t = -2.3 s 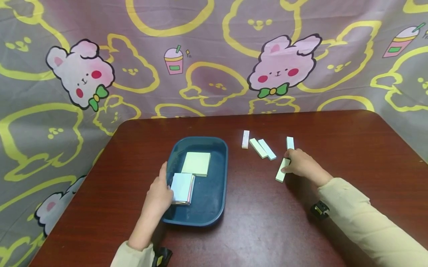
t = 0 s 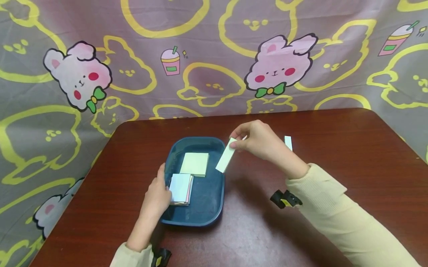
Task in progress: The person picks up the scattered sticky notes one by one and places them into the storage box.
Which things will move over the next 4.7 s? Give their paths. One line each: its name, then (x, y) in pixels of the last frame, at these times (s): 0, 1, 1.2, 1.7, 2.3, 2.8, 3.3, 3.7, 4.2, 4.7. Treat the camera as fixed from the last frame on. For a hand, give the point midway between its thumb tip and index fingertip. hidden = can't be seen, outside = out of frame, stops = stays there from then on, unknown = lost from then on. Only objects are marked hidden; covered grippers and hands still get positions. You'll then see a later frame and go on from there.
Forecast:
pale green narrow sticky note pad: (227, 155) (201, 187) (201, 189) (199, 193) (195, 193) stops
right hand: (231, 144) (198, 175) (198, 179) (196, 180) (198, 177) (197, 177) (196, 178) (197, 177) (202, 157) (234, 138)

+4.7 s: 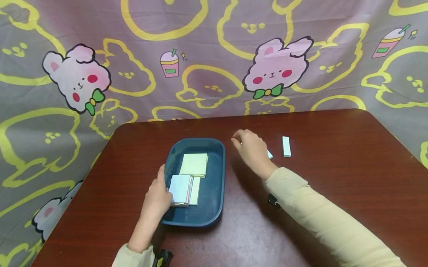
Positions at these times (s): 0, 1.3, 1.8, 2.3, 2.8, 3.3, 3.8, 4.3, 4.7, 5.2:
pale blue narrow sticky note pad: (286, 146) (285, 147) (283, 147) (283, 145) (282, 145) (273, 141) (260, 139) (235, 147) (219, 159) (198, 180)
right hand: (233, 139) (285, 144) (285, 148) (282, 145) (281, 144) (272, 138) (257, 134) (232, 138) (215, 149) (198, 171)

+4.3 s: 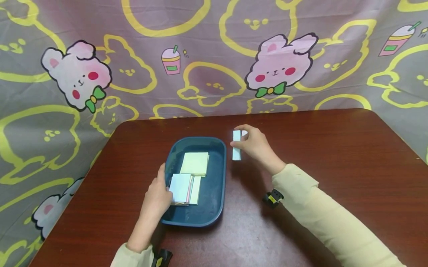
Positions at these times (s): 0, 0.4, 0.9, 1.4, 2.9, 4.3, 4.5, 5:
pale blue narrow sticky note pad: (237, 145) (220, 158) (198, 179) (192, 188) stops
right hand: (233, 136) (216, 148) (198, 170) (193, 181) (196, 179) (205, 158) (215, 148) (253, 138)

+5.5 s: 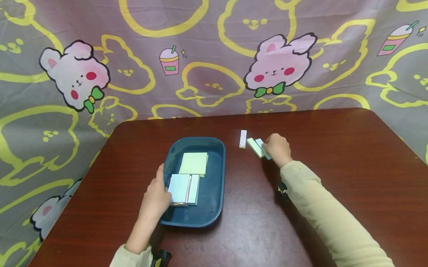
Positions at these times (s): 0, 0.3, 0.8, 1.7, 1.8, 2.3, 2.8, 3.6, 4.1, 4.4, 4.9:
light blue narrow sticky note pad: (263, 148) (263, 147) (262, 146) (263, 149) (263, 149) (262, 150) (265, 149) (244, 138) (221, 147) (211, 159) (204, 179)
right hand: (266, 148) (265, 151) (263, 150) (265, 152) (265, 152) (264, 151) (266, 147) (245, 133) (220, 137) (210, 149) (202, 170)

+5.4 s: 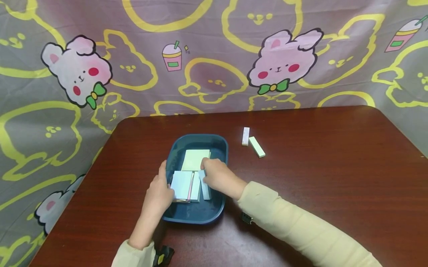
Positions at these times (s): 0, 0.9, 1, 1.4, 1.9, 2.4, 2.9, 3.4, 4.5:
right hand: (202, 175) (205, 174) (205, 174) (205, 175) (205, 177) (205, 175) (203, 175) (208, 154) (255, 147)

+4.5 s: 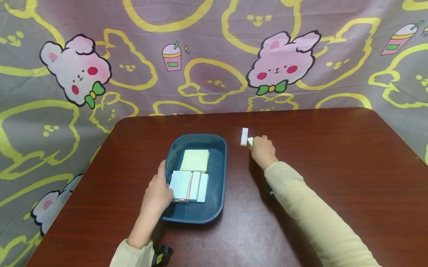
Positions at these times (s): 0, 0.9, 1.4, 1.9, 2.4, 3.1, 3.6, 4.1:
thick yellow-green narrow sticky note pad: (252, 143) (252, 142) (245, 139) (226, 143) (213, 159) (202, 184) (201, 186) (201, 187)
right hand: (254, 148) (254, 145) (244, 134) (222, 137) (210, 152) (197, 178) (197, 180) (201, 178)

